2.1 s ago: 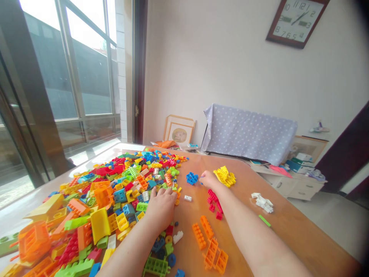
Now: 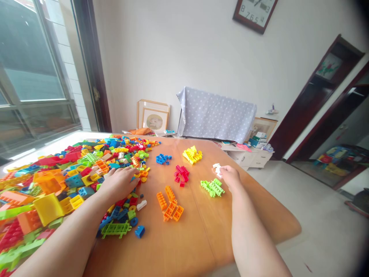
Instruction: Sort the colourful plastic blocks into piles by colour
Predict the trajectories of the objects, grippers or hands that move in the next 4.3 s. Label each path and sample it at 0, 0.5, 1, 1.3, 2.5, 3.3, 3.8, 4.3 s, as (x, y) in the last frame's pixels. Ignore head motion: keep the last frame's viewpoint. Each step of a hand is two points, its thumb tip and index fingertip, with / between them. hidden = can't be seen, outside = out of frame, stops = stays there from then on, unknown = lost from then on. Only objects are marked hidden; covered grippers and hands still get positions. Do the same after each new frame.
left hand: (138, 179)/(139, 175) (141, 171)/(142, 168) (116, 172)/(119, 168) (92, 175)/(96, 171) unknown
right hand: (219, 170)/(218, 172) (204, 173)/(206, 175) (186, 170)/(185, 171) (177, 174)/(178, 181) (183, 167)/(181, 174) (193, 163)/(190, 167) (187, 165)/(186, 171) (176, 172)/(176, 180)

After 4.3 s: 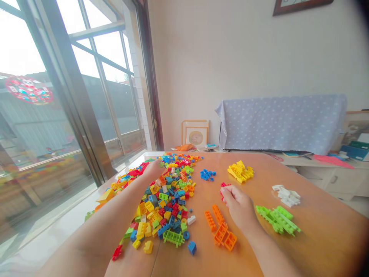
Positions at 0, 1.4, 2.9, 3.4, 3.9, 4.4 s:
dark green square block: hidden hidden (216, 190) (215, 192) (208, 192) (209, 193)
lime green studded block: hidden hidden (200, 196) (201, 196) (204, 202) (210, 199)
right hand: (223, 189)/(223, 198) (224, 187)/(224, 196) (217, 191)/(215, 189) (217, 191)/(216, 189) (210, 197)/(207, 192) (207, 203)/(209, 191)

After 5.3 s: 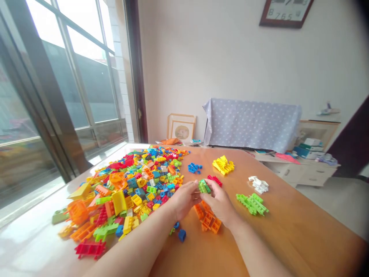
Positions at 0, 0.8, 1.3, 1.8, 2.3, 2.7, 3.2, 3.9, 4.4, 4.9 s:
dark green square block: (202, 187) (188, 180) (196, 185) (204, 184) (239, 176) (242, 187) (241, 193) stops
lime green studded block: (206, 187) (210, 186) (206, 182) (208, 181) (245, 175) (244, 185) (243, 189) stops
left hand: (199, 182)/(201, 186) (186, 173)/(185, 181) (193, 178)/(196, 183) (203, 185)/(207, 189) (196, 177)/(196, 180) (194, 176)/(194, 180) (192, 175)/(191, 179) (180, 169)/(178, 170) (162, 164)/(161, 164) (156, 164)/(155, 165)
right hand: (201, 194)/(200, 181) (210, 186)/(212, 177) (208, 184)/(209, 175) (204, 191)/(206, 175) (240, 178)/(242, 171) (244, 189)/(243, 184) (235, 191)/(241, 186) (205, 200)/(202, 193) (193, 211)/(189, 205) (193, 193)/(189, 190)

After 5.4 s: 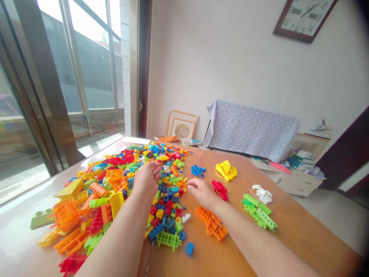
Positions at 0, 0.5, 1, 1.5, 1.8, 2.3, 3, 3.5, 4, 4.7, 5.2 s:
small light blue block: (175, 189) (175, 189) (177, 190) (177, 190) (176, 191) (176, 188) (205, 168) (203, 172) (201, 169) (197, 165) hidden
right hand: (189, 187)/(186, 186) (181, 195)/(171, 188) (178, 194)/(172, 188) (183, 190)/(180, 188) (179, 205)/(174, 198) (175, 200)/(173, 197) (205, 166)/(203, 167) (203, 167)/(205, 170) (196, 174)/(203, 167) (193, 167)/(200, 166) (200, 169)/(201, 172)

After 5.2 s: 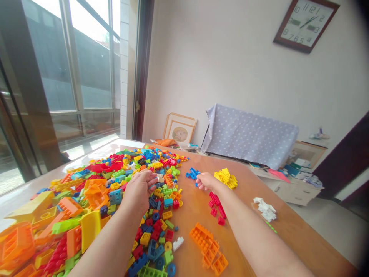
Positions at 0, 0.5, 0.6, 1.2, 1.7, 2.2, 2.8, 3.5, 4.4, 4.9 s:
left hand: (153, 171)/(152, 172) (153, 172)/(152, 172) (153, 171)/(152, 171) (142, 168)/(139, 167) (137, 169)/(134, 165) (138, 167)/(137, 166) (140, 166)/(139, 167) (141, 166)/(142, 167) (145, 167)/(145, 169) (152, 168)/(152, 169)
right hand: (197, 178)/(198, 182) (190, 174)/(190, 176) (187, 175)/(186, 177) (176, 193)/(172, 190) (158, 194)/(152, 182) (152, 209)/(156, 207) (165, 201)/(161, 198) (164, 209)/(162, 205) (159, 217)/(156, 214) (161, 217)/(159, 212)

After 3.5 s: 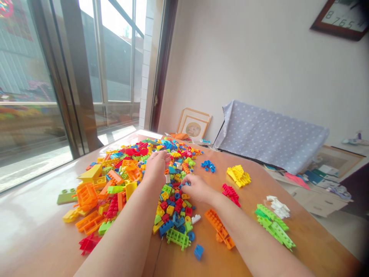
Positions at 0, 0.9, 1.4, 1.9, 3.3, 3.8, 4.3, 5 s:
small blue block: (186, 183) hidden hidden hidden (217, 172) stops
left hand: (167, 151)/(167, 153) (171, 152)/(170, 155) (177, 154)/(175, 156) (193, 163)/(189, 166) (188, 158)/(186, 164) stops
right hand: (184, 190)/(183, 187) (180, 196)/(178, 193) (182, 195)/(180, 191) (197, 181)/(195, 180) (219, 163)/(220, 163) (230, 165)/(229, 163) (225, 166)/(224, 162) (217, 166)/(218, 163)

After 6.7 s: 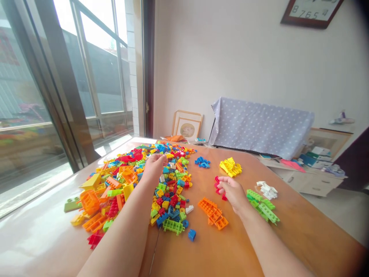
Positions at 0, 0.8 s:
left hand: (167, 156)/(166, 158) (180, 170)/(179, 172)
right hand: (220, 184)/(219, 181) (217, 179)/(214, 174)

